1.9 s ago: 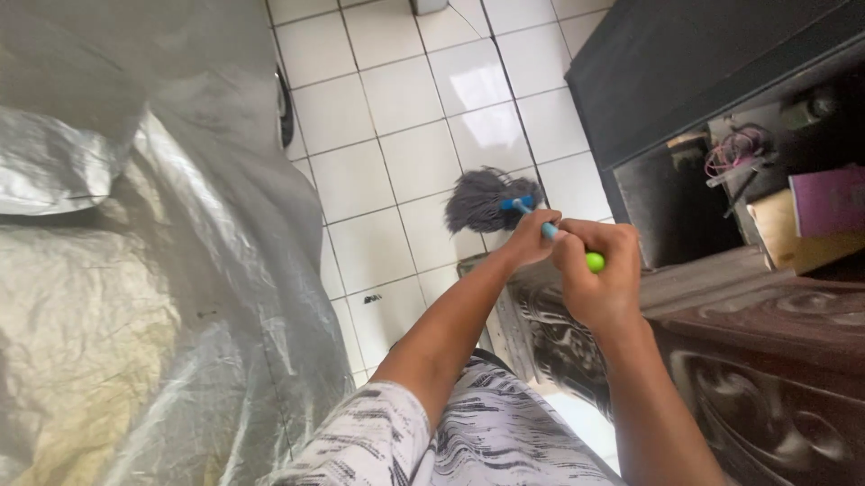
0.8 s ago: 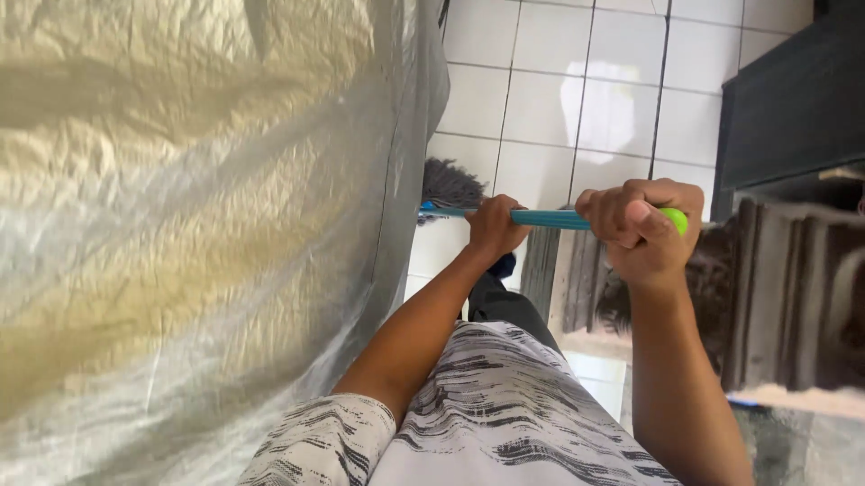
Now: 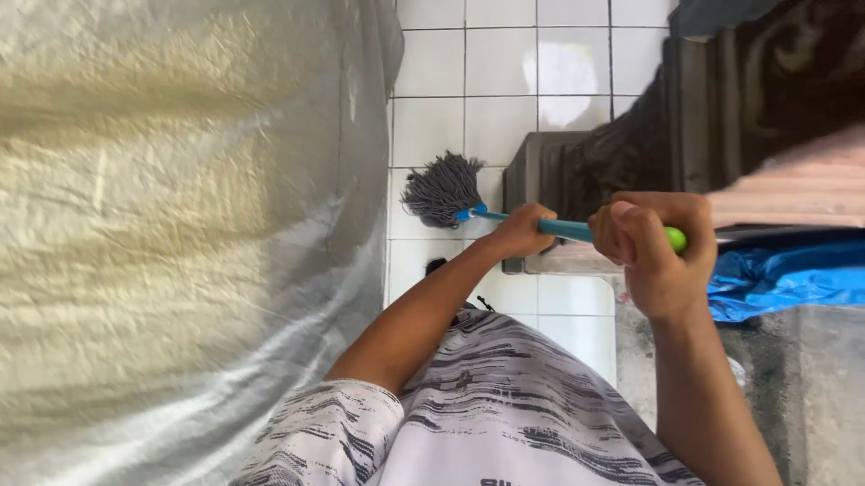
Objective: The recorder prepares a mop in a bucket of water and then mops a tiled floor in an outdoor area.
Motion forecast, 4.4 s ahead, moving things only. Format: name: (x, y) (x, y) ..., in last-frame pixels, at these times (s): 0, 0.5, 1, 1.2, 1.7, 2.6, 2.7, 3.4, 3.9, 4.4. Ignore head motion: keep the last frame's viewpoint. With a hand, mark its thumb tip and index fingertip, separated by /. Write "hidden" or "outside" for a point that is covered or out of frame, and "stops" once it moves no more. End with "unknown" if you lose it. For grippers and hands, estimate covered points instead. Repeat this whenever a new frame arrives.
grey string mop with blue handle: (547, 227) (587, 288) (556, 173) (528, 116) (504, 12) (542, 168) (553, 199) (529, 167) (457, 73) (478, 141)
left hand: (549, 230)/(541, 232) (582, 281)/(576, 279) (564, 198)/(555, 204) (545, 156)/(536, 156) (537, 70)/(522, 71) (557, 172)/(541, 186) (565, 197)/(549, 208) (532, 154)/(523, 166) (474, 88)/(468, 83) (487, 146)/(479, 154)
right hand: (622, 204)/(640, 255) (690, 308)/(692, 328) (644, 103)/(642, 100) (583, 42)/(596, 78) outside (595, 124)/(603, 160) (629, 163)/(644, 200) (578, 184)/(581, 202) (478, 66)/(490, 79) (547, 80)/(557, 107)

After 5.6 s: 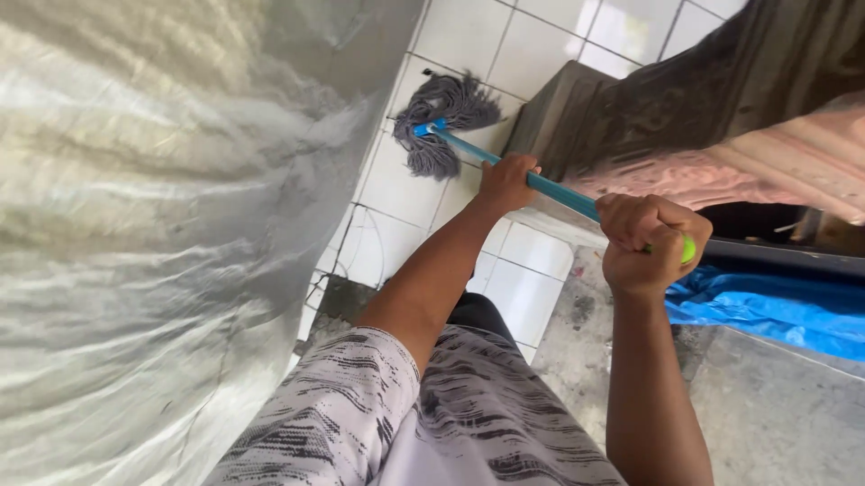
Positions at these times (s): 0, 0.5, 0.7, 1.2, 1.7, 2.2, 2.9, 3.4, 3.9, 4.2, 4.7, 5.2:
grey string mop with blue handle: (538, 184) (426, 272) (468, 316) (625, 454) outside (442, 459) outside outside outside outside outside outside
left hand: (538, 172)/(529, 175) (440, 247)/(429, 258) (486, 285)/(468, 293) (624, 423)/(614, 417) (608, 449)/(597, 447) (440, 394)/(425, 399) outside outside outside outside outside outside
right hand: (651, 225)/(646, 247) (522, 321)/(529, 343) (567, 405)/(558, 418) outside outside outside outside outside outside outside outside outside

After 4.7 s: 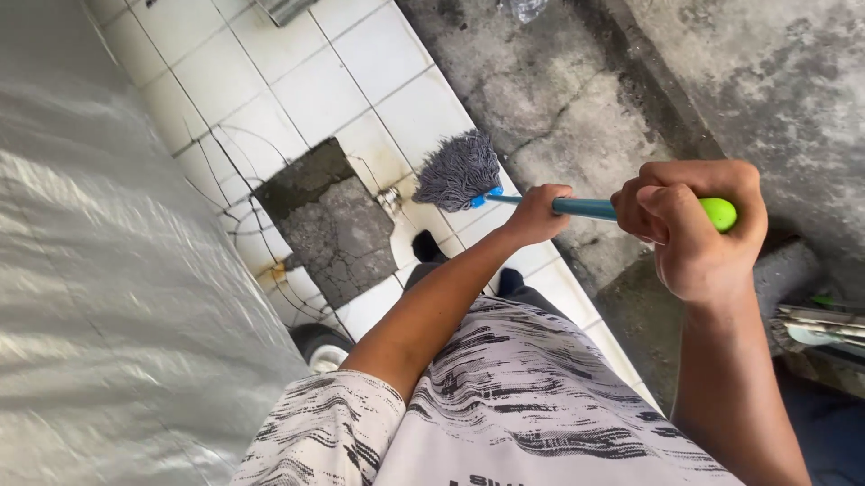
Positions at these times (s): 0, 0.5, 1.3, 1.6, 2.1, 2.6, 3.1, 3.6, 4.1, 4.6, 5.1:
grey string mop with blue handle: (565, 207) (563, 286) (622, 392) (558, 466) outside outside outside outside outside outside outside
left hand: (568, 209)/(561, 208) (546, 263)/(539, 261) (609, 330)/(599, 332) (546, 391)/(541, 391) (485, 426)/(480, 438) (673, 435)/(662, 438) (697, 472)/(682, 456) outside outside outside outside
right hand: (657, 195)/(674, 245) (700, 311)/(728, 337) outside outside outside outside outside outside outside outside outside

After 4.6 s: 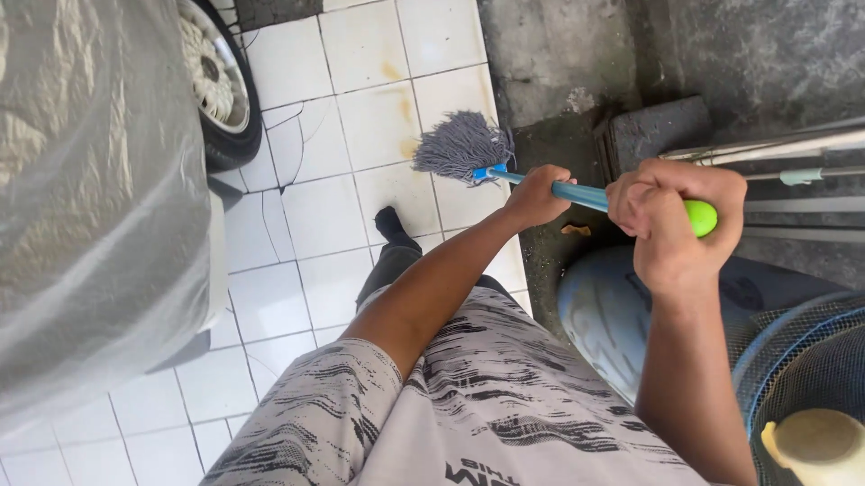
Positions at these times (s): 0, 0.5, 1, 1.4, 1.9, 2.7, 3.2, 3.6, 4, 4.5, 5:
grey string mop with blue handle: (564, 190) (490, 247) (313, 328) (352, 383) outside outside outside outside outside outside outside
left hand: (576, 186)/(558, 193) (492, 232)/(485, 221) (341, 288)/(335, 294) (388, 328)/(377, 337) (565, 419)/(553, 416) (454, 432)/(444, 417) (352, 466)/(354, 455) outside outside outside outside
right hand: (646, 188)/(643, 215) (601, 283)/(599, 309) (328, 394)/(340, 400) outside outside outside outside outside outside outside outside

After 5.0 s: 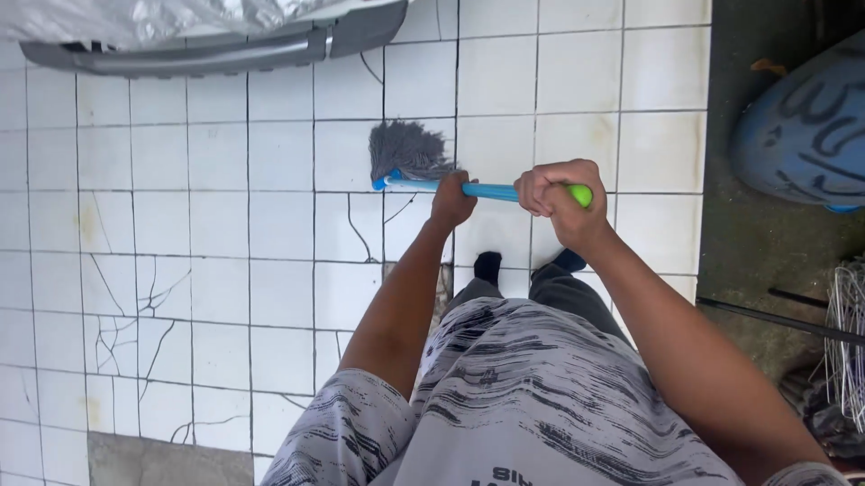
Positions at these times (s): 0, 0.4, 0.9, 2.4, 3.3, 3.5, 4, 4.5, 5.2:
grey string mop with blue handle: (474, 189) (551, 245) (768, 438) outside outside outside (493, 467) (357, 454) (183, 349)
left hand: (478, 182)/(464, 192) (560, 223)/(550, 227) (743, 408)/(739, 393) outside (765, 459)/(765, 442) (719, 437)/(717, 421) (497, 403)/(488, 393) (403, 407)/(385, 394) (279, 313)/(276, 312)
right hand: (550, 200)/(559, 210) (651, 305)/(662, 329) outside outside outside outside outside outside (29, 417)/(74, 437)

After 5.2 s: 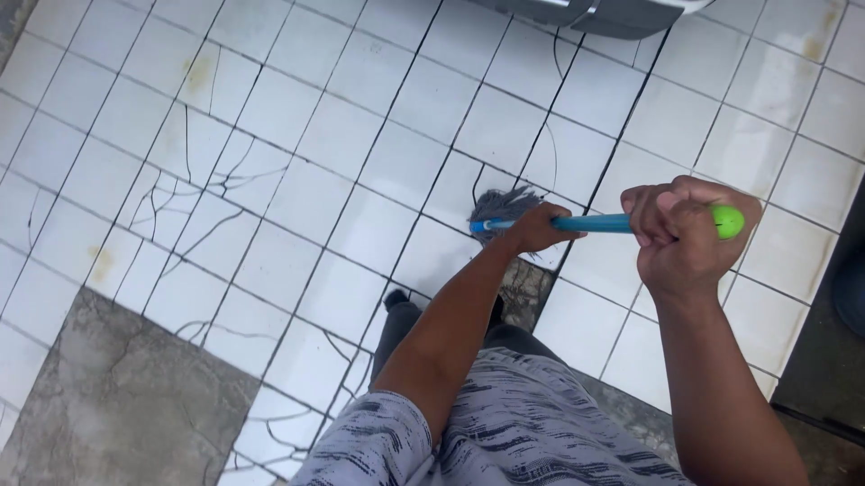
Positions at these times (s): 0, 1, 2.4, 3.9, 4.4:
grey string mop with blue handle: (568, 223) (321, 122) outside outside outside
left hand: (583, 237)/(565, 236) (362, 143)/(349, 147) (485, 29)/(486, 25) outside outside
right hand: (673, 198)/(685, 245) (292, 99)/(309, 117) outside outside outside

